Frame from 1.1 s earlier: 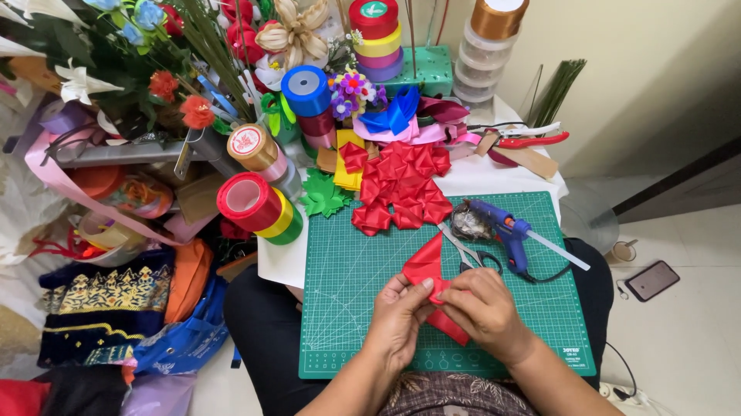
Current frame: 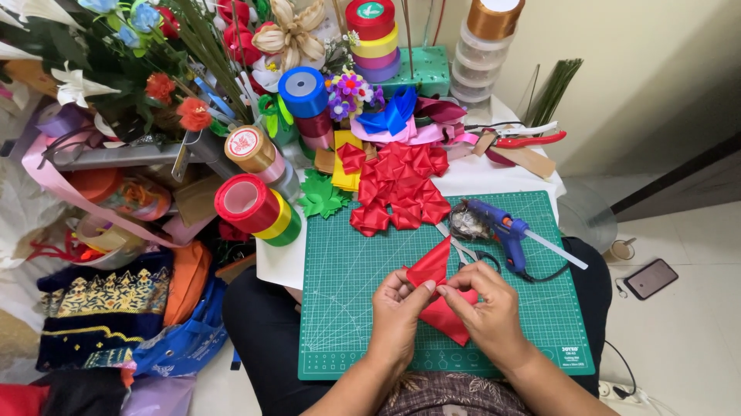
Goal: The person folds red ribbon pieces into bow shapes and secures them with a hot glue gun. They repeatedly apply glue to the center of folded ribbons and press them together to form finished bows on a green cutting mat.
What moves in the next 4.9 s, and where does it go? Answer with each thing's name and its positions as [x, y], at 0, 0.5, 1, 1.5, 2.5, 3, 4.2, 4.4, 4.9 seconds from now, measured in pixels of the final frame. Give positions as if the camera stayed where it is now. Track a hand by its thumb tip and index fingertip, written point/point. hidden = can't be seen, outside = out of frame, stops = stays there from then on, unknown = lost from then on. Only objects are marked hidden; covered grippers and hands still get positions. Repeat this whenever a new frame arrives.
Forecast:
red satin ribbon piece: [441, 291] [443, 295] [447, 299] [445, 299] [444, 306] [441, 306] [436, 306] stops
left hand: [432, 284]/[423, 282] [435, 289]/[425, 287] [449, 295]/[433, 285] [433, 293]/[422, 281] [445, 295]/[438, 281] [444, 304]/[441, 293] [431, 288]/[434, 291] [431, 287]/[433, 290] [429, 286]/[428, 286]
right hand: [440, 288]/[446, 290] [441, 293]/[445, 293] [445, 290]/[443, 290] [460, 286]/[457, 269] [448, 286]/[449, 265] [447, 289]/[451, 264] [449, 297]/[440, 284] [448, 295]/[438, 285] [448, 308]/[436, 297]

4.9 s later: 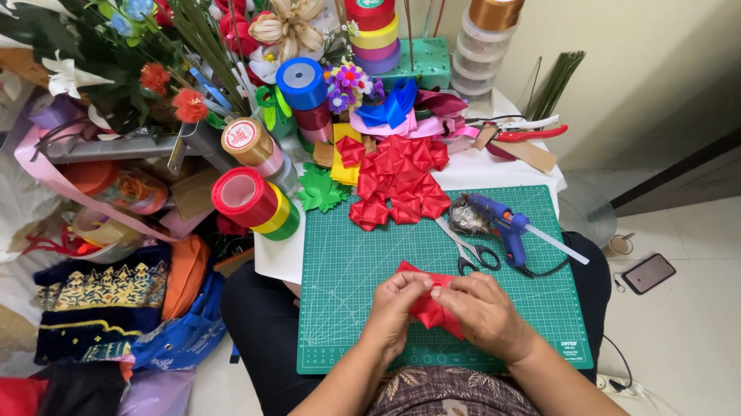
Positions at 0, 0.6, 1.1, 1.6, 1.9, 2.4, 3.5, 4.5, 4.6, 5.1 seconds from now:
left hand: [429, 281]/[428, 281] [429, 278]/[425, 273] [441, 285]/[423, 259] [456, 295]/[433, 261] [447, 293]/[429, 258] [441, 291]/[421, 256] [442, 293]/[413, 244] [446, 302]/[409, 244] [441, 293]/[410, 244] [432, 290]/[417, 252]
right hand: [448, 304]/[436, 292] [444, 285]/[434, 284] [441, 285]/[444, 289] [450, 277]/[454, 281] [444, 282]/[448, 285] [440, 285]/[444, 287] [443, 282]/[443, 291] [447, 278]/[450, 291] [444, 284]/[445, 295] [432, 299]/[436, 308]

